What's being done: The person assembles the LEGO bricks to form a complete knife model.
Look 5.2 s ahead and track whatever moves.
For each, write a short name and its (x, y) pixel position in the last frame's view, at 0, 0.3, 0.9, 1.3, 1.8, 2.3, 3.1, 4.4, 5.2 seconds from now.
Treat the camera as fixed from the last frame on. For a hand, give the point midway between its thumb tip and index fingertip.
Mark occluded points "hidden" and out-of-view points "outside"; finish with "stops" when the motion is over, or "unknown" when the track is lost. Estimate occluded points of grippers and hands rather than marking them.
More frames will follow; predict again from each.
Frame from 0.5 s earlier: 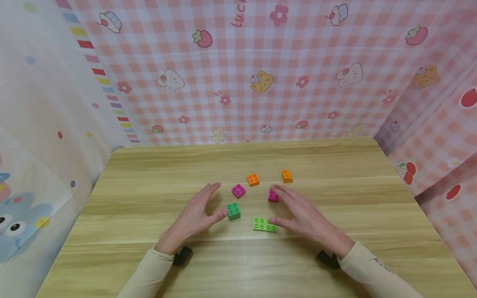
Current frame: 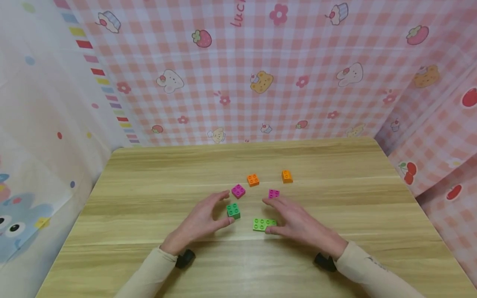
dark green square brick: (233, 211) (233, 211) (234, 211) (235, 212) (245, 215) (256, 218) (260, 221) (256, 226) (258, 226)
long lime green brick: (265, 225) (265, 225) (267, 225) (276, 219) (282, 211) (284, 205) (281, 206) (262, 218) (260, 217)
left hand: (231, 203) (233, 205) (233, 211) (235, 211) (244, 212) (254, 216) (257, 216) (245, 214) (252, 215)
right hand: (262, 212) (260, 219) (265, 222) (274, 218) (279, 209) (281, 204) (278, 205) (259, 216) (258, 217)

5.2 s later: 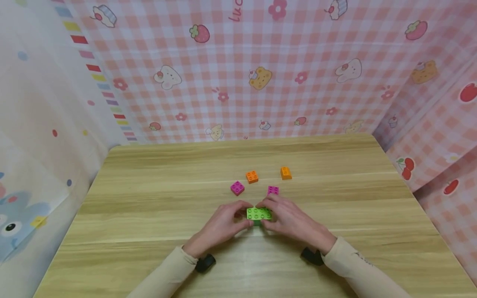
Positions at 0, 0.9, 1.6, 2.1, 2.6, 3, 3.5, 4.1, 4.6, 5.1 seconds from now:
magenta square brick: (273, 192) (273, 192) (273, 192) (273, 192) (273, 193) (273, 193) (274, 195) (271, 199) (266, 203) (262, 209)
right hand: (257, 214) (256, 214) (265, 198) (267, 189) (269, 190) (270, 190) (270, 193) (268, 197) (262, 202) (258, 207)

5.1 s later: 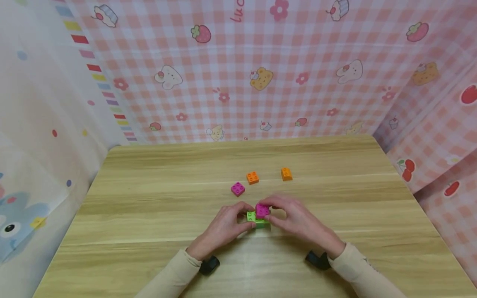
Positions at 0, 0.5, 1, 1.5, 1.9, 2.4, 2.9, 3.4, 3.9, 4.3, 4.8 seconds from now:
left hand: (254, 214) (254, 215) (253, 216) (253, 216) (253, 216) (253, 216) (253, 208) (243, 191) (240, 182) (239, 185) (238, 187)

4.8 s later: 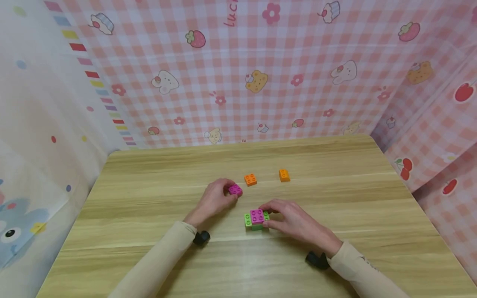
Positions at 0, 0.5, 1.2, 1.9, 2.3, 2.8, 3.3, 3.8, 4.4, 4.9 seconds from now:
magenta square brick: (236, 190) (237, 190) (244, 199) (253, 207) (256, 212) stops
left hand: (236, 189) (236, 190) (244, 197) (253, 205) (256, 211) stops

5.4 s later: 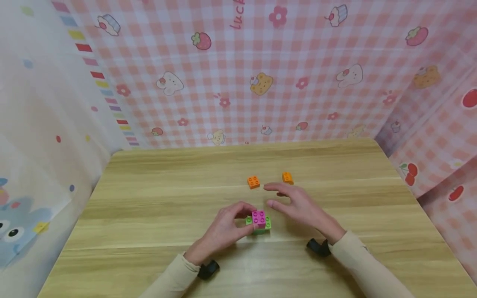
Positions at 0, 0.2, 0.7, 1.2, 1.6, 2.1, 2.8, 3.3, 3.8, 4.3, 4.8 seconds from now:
orange square brick: (253, 182) (253, 182) (253, 182) (253, 182) (253, 181) (255, 183) (260, 184) (261, 188) (261, 195) (262, 203) (261, 210)
right hand: (263, 193) (261, 187) (252, 177) (249, 177) (250, 179) (252, 180) (257, 183) (258, 188) (259, 194) (259, 202) (258, 209)

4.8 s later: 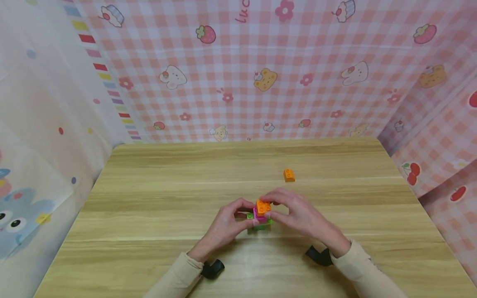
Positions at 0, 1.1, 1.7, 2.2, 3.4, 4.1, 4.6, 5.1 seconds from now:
right hand: (260, 205) (257, 211) (257, 211) (270, 199) (287, 169) (285, 170) (284, 171) (282, 175)

